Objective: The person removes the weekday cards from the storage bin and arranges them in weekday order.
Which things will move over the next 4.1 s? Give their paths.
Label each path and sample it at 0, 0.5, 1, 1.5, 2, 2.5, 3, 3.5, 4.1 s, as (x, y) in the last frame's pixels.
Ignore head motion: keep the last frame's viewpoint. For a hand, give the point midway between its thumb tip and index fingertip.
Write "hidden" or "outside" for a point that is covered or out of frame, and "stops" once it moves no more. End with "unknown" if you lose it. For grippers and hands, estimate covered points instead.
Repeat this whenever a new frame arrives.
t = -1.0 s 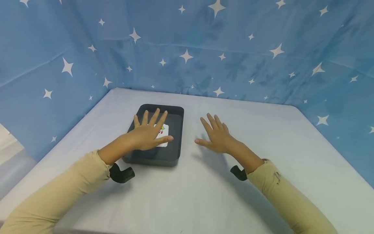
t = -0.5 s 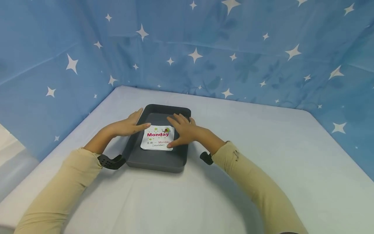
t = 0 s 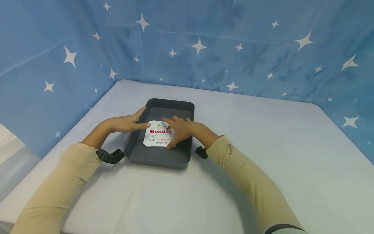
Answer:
Monday flashcard: (160, 134) (165, 128) (188, 112) (208, 113) (209, 121) (208, 123) (208, 126) stops
left hand: (150, 115) (148, 122) (149, 126) stops
right hand: (166, 133) (173, 127) (198, 118) (223, 122) (222, 127) (220, 129) (219, 129) (207, 122) (168, 126)

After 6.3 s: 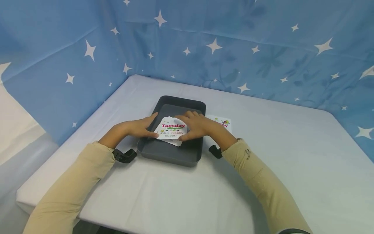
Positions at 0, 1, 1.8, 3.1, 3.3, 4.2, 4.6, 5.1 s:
Tuesday flashcard: (173, 129) (216, 118) (248, 129) stops
right hand: (180, 128) (225, 122) (257, 135) (255, 137) (256, 136) (180, 131) (183, 130) (181, 133)

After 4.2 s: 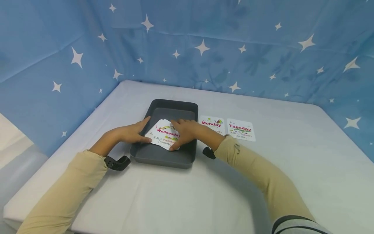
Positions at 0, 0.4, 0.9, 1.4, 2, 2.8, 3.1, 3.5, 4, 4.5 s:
Wednesday flashcard: (167, 135) (170, 133) (168, 134) (168, 135) (180, 122) (233, 124) (257, 124) (275, 133) stops
right hand: (173, 133) (177, 132) (174, 135) (175, 136) (190, 127) (244, 132) (268, 132) (283, 141) (281, 142) (279, 141)

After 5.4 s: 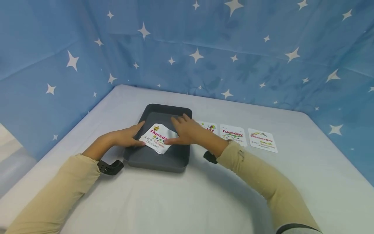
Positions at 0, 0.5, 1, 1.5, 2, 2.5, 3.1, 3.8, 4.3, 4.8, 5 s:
Thursday flashcard: (159, 138) (160, 137) (162, 136) (162, 135) (180, 122) (202, 138) (204, 151) (204, 154) stops
right hand: (173, 129) (168, 138) (170, 138) (168, 139) (188, 127) (212, 145) (214, 158) (215, 163) (214, 163) (214, 162) (211, 151)

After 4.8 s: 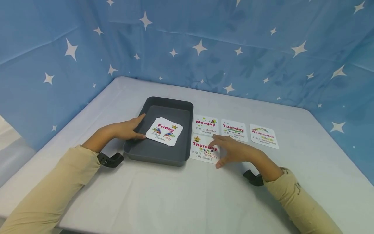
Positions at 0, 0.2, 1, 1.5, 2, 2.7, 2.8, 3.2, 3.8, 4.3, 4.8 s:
Friday flashcard: (164, 131) (164, 131) (162, 130) (161, 127) (159, 127) (160, 129) (160, 128) (162, 128) (159, 129) (165, 127) (191, 131)
right hand: (215, 157) (213, 146) (171, 131) (168, 128) (166, 126) (165, 127) (165, 127) (166, 127) (164, 132) (170, 129) (200, 134)

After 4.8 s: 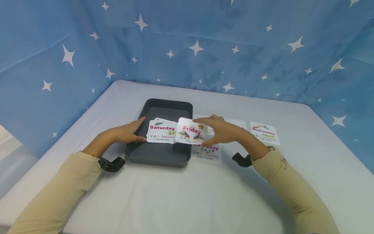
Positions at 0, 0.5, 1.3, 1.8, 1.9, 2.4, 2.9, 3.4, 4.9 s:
Friday flashcard: (191, 132) (230, 145) (241, 149) (239, 151) stops
right hand: (200, 134) (239, 150) (249, 156) unknown

